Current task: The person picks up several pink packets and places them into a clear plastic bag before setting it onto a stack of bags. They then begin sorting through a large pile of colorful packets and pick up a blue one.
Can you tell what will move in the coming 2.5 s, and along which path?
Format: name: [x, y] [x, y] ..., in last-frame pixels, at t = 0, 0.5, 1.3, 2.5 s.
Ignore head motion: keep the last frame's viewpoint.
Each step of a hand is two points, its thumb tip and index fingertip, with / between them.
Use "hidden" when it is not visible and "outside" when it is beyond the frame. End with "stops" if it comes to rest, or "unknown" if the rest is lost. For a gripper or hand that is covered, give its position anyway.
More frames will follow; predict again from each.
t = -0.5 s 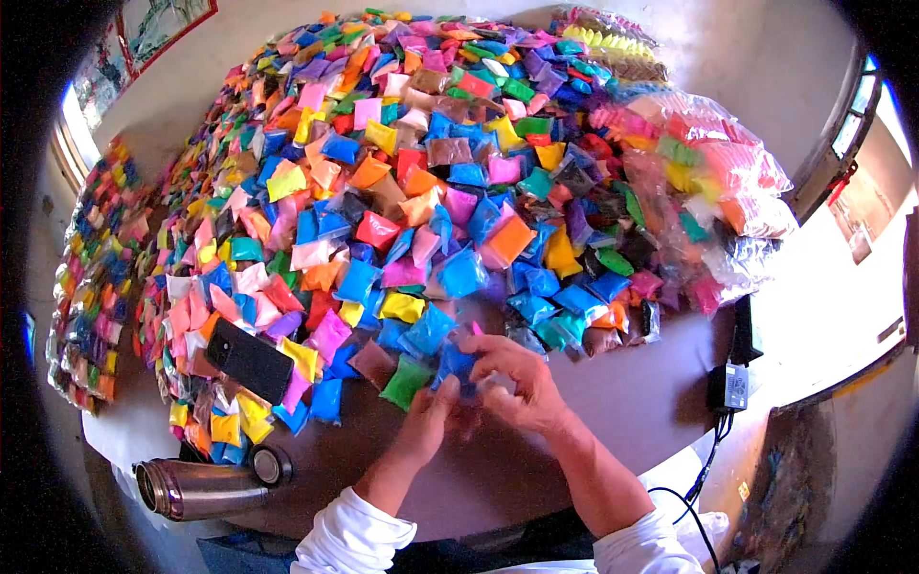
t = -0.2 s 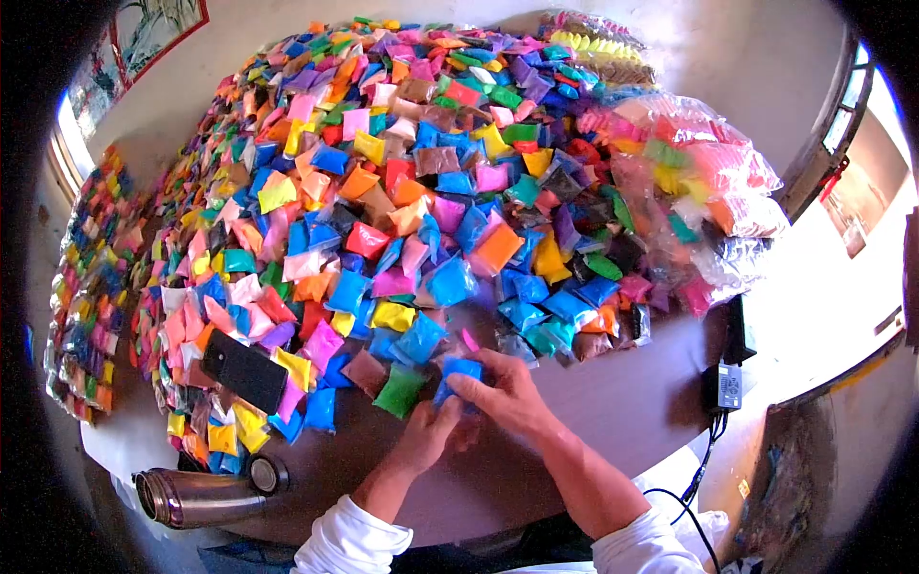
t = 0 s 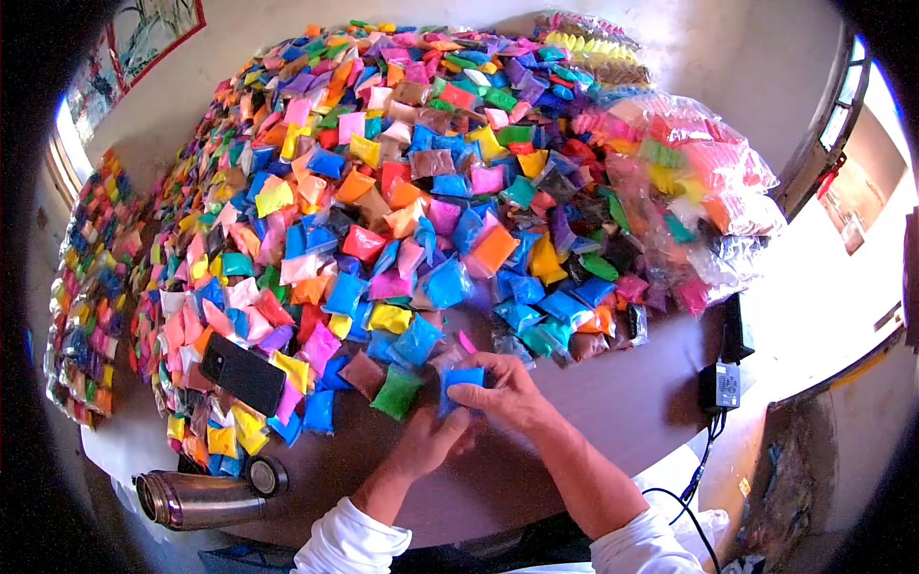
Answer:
right hand: [454, 386]/[454, 376] [446, 391]/[452, 398] [447, 390]/[459, 412] [459, 376]/[450, 385]

